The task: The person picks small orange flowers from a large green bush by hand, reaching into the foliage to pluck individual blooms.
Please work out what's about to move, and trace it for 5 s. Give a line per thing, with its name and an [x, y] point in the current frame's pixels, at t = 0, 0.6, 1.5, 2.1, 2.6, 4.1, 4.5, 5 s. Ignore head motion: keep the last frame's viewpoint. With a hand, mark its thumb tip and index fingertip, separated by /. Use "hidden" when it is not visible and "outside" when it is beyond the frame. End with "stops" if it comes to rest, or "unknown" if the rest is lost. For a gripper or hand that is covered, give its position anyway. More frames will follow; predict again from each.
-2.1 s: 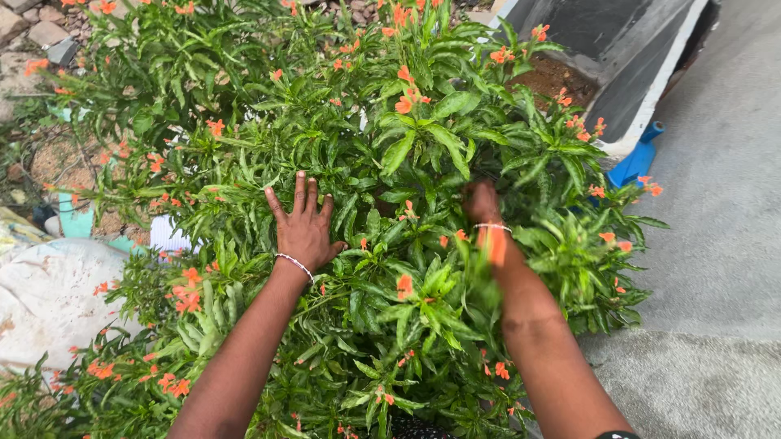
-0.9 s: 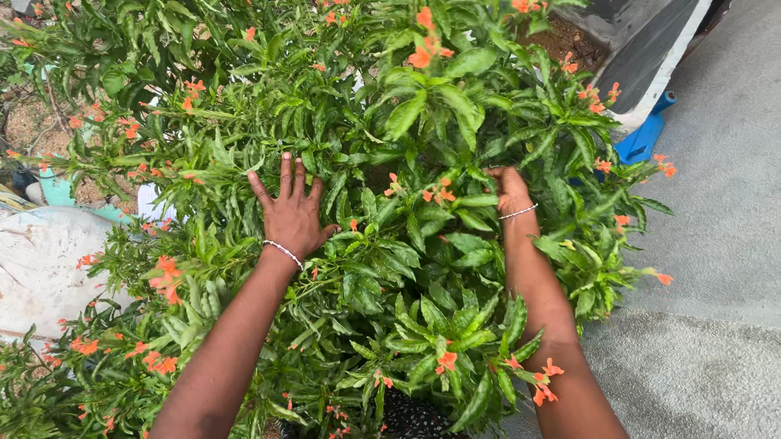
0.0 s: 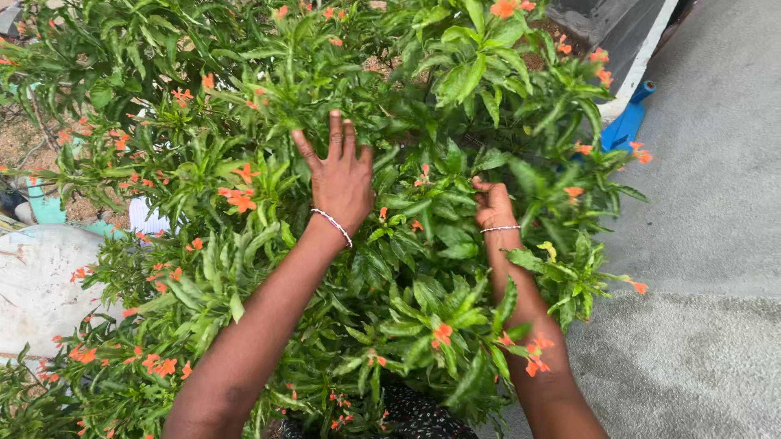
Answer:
left hand: [355, 179]/[360, 147] [368, 194]/[366, 157] [450, 183]/[442, 161] [402, 229]/[415, 208] [403, 248]/[393, 220] [418, 244]/[413, 233] [417, 248]/[405, 241] [408, 239]/[399, 228]
right hand: [480, 182]/[478, 181] [486, 151]/[491, 130] [494, 212]/[498, 213] [435, 218]/[454, 193] [527, 188]/[514, 184] [598, 175]/[595, 170] [548, 172]/[552, 159] [542, 174]/[544, 171]

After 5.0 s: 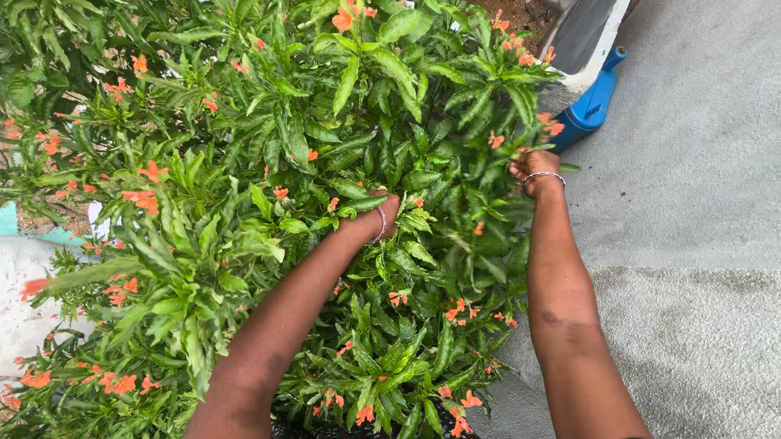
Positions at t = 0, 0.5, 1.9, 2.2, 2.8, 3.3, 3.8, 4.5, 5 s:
left hand: [378, 225]/[369, 213] [370, 212]/[368, 201] [376, 202]/[365, 199] [383, 200]/[377, 196] [384, 199]/[376, 192] [426, 195]/[407, 158] [444, 174]/[420, 157] [475, 206]/[468, 156] [387, 256]/[399, 212]
right hand: [518, 155]/[520, 151] [514, 160]/[513, 158] [486, 231]/[492, 207] [516, 236]/[531, 208] [508, 209]/[526, 189] [511, 193]/[528, 172] [528, 166]/[554, 137] [456, 252]/[485, 212] [457, 220]/[481, 171]

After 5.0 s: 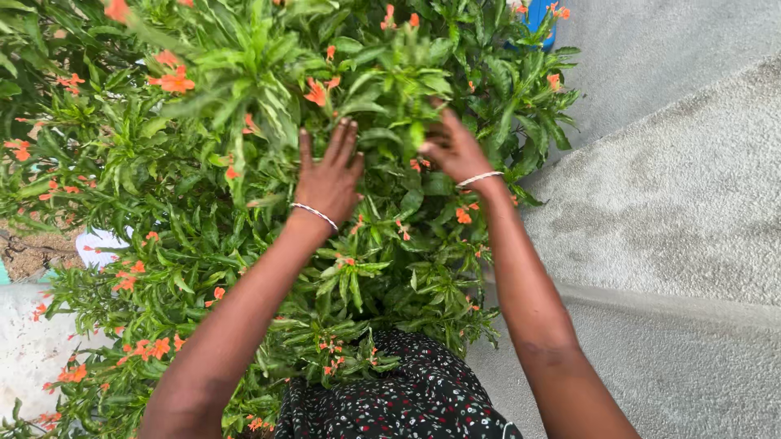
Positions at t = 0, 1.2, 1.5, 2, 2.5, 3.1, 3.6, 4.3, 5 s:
left hand: [363, 198]/[363, 153] [338, 189]/[373, 161] [344, 192]/[370, 164] [348, 230]/[353, 201] [278, 217]/[275, 195] [445, 180]/[440, 115] [491, 224]/[491, 163] [271, 89]/[232, 92] [251, 72]/[243, 86]
right hand: [421, 150]/[433, 99] [424, 212]/[418, 197] [393, 208]/[386, 197] [359, 160]/[363, 113] [438, 120]/[458, 82] [445, 234]/[429, 204] [355, 29]/[351, 6] [292, 90]/[246, 66] [298, 79]/[287, 54]

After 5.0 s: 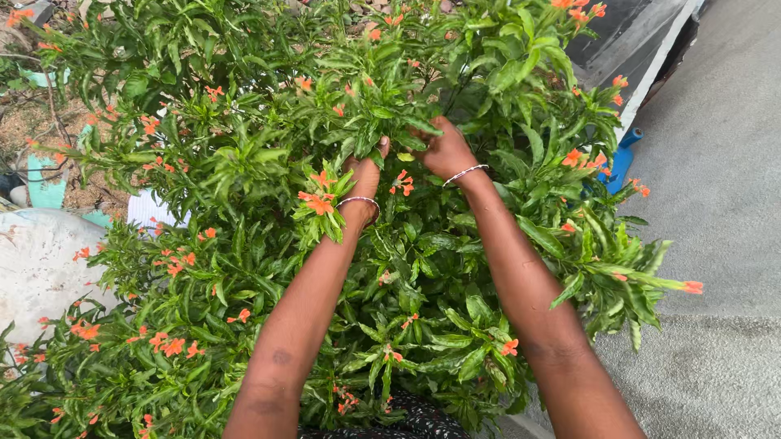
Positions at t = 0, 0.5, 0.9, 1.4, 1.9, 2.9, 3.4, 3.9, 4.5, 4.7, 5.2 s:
tall leafy branch with orange flowers: [531, 49] [461, 78] [502, 58] [505, 65] [495, 71] [469, 61] [469, 61] [469, 61] [494, 56] [514, 65] [528, 78]
left hand: [386, 139]/[366, 143] [391, 146]/[373, 142] [381, 146]/[357, 147] [375, 148]/[357, 150] [364, 151]/[358, 155] [366, 157]/[346, 161] [394, 175]/[380, 163] [432, 207]/[425, 182] [426, 101]/[426, 92] [454, 82]/[451, 64] [465, 117]/[469, 103]
right hand: [416, 152]/[415, 131] [404, 158]/[415, 139] [422, 168]/[428, 151] [449, 153]/[440, 140] [454, 137]/[458, 125] [430, 155]/[428, 153] [363, 117]/[358, 107] [378, 42]/outside [488, 75]/[503, 65] [495, 91]/[512, 81] [513, 113]/[522, 103]

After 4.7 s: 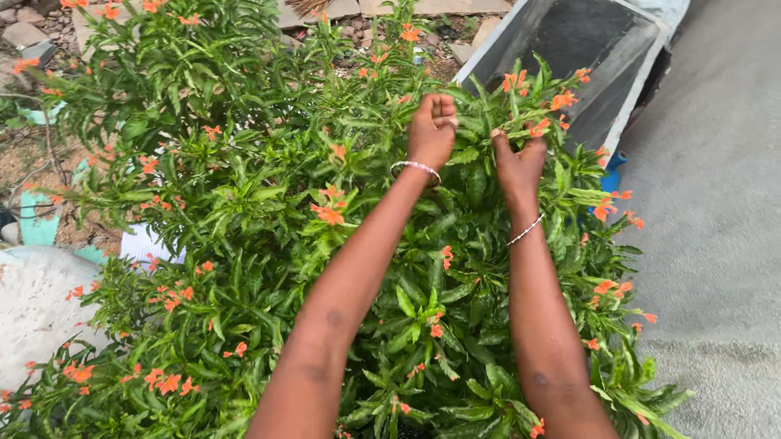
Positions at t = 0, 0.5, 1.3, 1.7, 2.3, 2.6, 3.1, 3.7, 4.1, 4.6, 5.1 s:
tall leafy branch with orange flowers: [519, 118] [532, 127] [529, 119] [519, 118] [519, 106] [518, 103] [520, 110] [526, 121] [479, 104] [477, 90] [494, 124]
left hand: [454, 121]/[451, 104] [466, 154]/[469, 140] [457, 143]/[454, 142] [452, 145]/[441, 148] [482, 162]/[489, 138] [475, 148]/[476, 132] [476, 148]/[466, 138] [362, 120]/[343, 112] [456, 228]/[438, 196] [383, 237]/[362, 200] [306, 227]/[302, 212]
right hand: [496, 132]/[512, 121] [513, 152]/[522, 142] [520, 145]/[531, 134] [520, 146]/[531, 134] [500, 141]/[510, 136] [537, 142]/[506, 136] [552, 144]/[519, 130] [571, 141]/[547, 149] [465, 131]/[475, 126] [475, 201]/[491, 166] [499, 228]/[516, 195]

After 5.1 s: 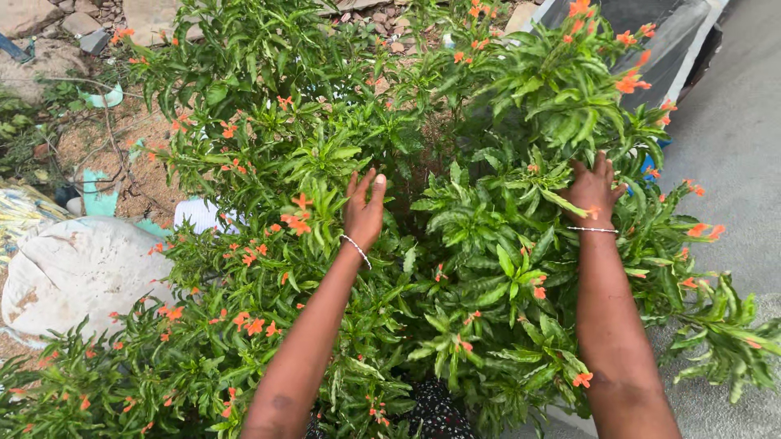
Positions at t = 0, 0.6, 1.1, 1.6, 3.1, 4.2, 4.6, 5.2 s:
tall leafy branch with orange flowers: [567, 83] [550, 53] [579, 51] [655, 139] [572, 57] [563, 58] [571, 39] [573, 59]
left hand: [383, 179]/[373, 169] [387, 130]/[385, 139] [542, 144]/[539, 132] [600, 203]/[610, 185] [437, 101]/[426, 84] [442, 97]/[437, 91] [464, 116]/[459, 107] [449, 118]/[451, 112]
right hand: [554, 194]/[572, 163] [539, 167]/[552, 142] [513, 30]/[501, 21] [491, 45]/[484, 43] [446, 80]/[449, 69] [450, 78]/[447, 72] [415, 47]/[414, 25] [422, 97]/[410, 83]

